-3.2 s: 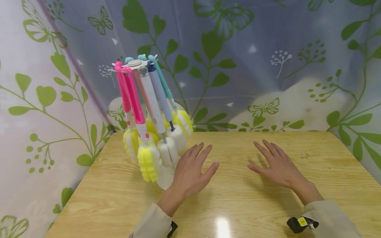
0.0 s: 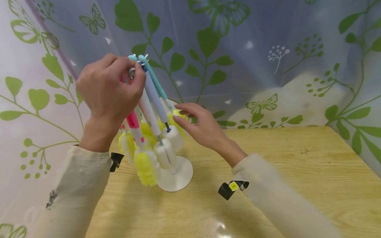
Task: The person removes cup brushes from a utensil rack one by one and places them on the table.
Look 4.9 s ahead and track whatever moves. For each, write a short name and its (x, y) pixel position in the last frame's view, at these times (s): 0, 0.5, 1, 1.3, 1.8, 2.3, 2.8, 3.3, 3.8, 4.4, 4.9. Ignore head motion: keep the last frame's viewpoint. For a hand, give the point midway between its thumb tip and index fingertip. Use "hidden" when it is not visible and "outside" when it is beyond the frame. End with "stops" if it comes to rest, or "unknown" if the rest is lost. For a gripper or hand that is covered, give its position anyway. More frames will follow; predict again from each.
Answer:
blue-handled cup brush with white sponge: (162, 113) (161, 113) (174, 112) (198, 109) (219, 130) (214, 160) (208, 164) stops
white rotating utensil rack: (157, 135) (156, 135) (157, 134) (157, 133) (158, 131) (160, 129) stops
left hand: (136, 71) (134, 72) (134, 72) (134, 74) (141, 72) (141, 72) (141, 71) (140, 71) (144, 69) (140, 66) (140, 67)
right hand: (176, 113) (163, 115) (175, 113) (198, 111) (219, 124) (214, 150) (208, 155) (208, 156) (217, 140) (200, 113) (174, 103)

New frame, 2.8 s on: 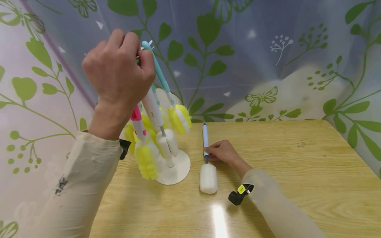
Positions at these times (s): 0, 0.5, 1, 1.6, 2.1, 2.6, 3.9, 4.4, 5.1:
teal-handled cup brush with yellow sponge: (169, 93) (169, 93) (169, 93) (169, 93) (173, 99) (173, 100) (178, 97) (207, 96) (230, 119)
left hand: (136, 60) (136, 60) (140, 58) (135, 55) (135, 56) (145, 59) (140, 60) stops
right hand: (205, 149) (206, 150) (215, 134) (199, 106) (172, 96) (170, 97) (177, 95) (205, 90) (227, 108)

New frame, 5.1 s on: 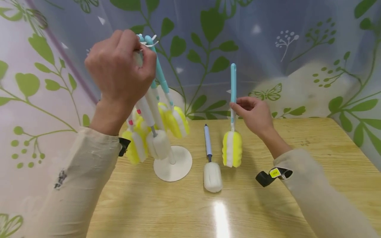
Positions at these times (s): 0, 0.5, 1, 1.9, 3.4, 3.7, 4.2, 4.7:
teal-handled cup brush with yellow sponge: (233, 117) (232, 138) (230, 153) (228, 157) stops
right hand: (230, 106) (229, 123) (229, 136) (225, 142) (224, 143) (224, 143) (225, 142) (227, 132)

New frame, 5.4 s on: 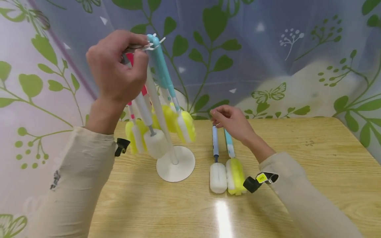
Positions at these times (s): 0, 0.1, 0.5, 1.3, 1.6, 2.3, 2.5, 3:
teal-handled cup brush with yellow sponge: (173, 95) (173, 95) (173, 95) (172, 97) (171, 96) (175, 95) (177, 94) (207, 91)
left hand: (144, 51) (145, 50) (144, 48) (145, 54) (150, 56) (150, 55) (148, 55) (147, 56)
right hand: (210, 115) (208, 113) (196, 106) (176, 96) (171, 95) (174, 95) (176, 94) (204, 88)

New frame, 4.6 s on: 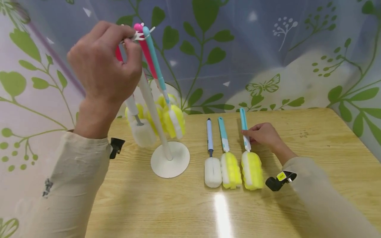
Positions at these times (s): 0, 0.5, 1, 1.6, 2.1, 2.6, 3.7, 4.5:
teal-handled cup brush with yellow sponge: (164, 89) (164, 89) (164, 89) (164, 89) (164, 89) (164, 89) (163, 88) (184, 83)
left hand: (133, 43) (134, 43) (134, 42) (137, 43) (136, 42) (134, 43) (134, 45) (142, 45)
right hand: (242, 133) (240, 137) (239, 138) (240, 126) (218, 111) (184, 95) (164, 86) (183, 80)

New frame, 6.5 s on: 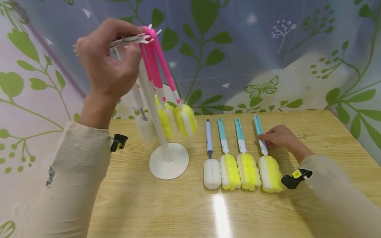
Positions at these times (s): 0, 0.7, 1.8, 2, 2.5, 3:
right hand: (257, 137) (254, 138) (225, 105) (204, 97) (172, 88) (174, 88)

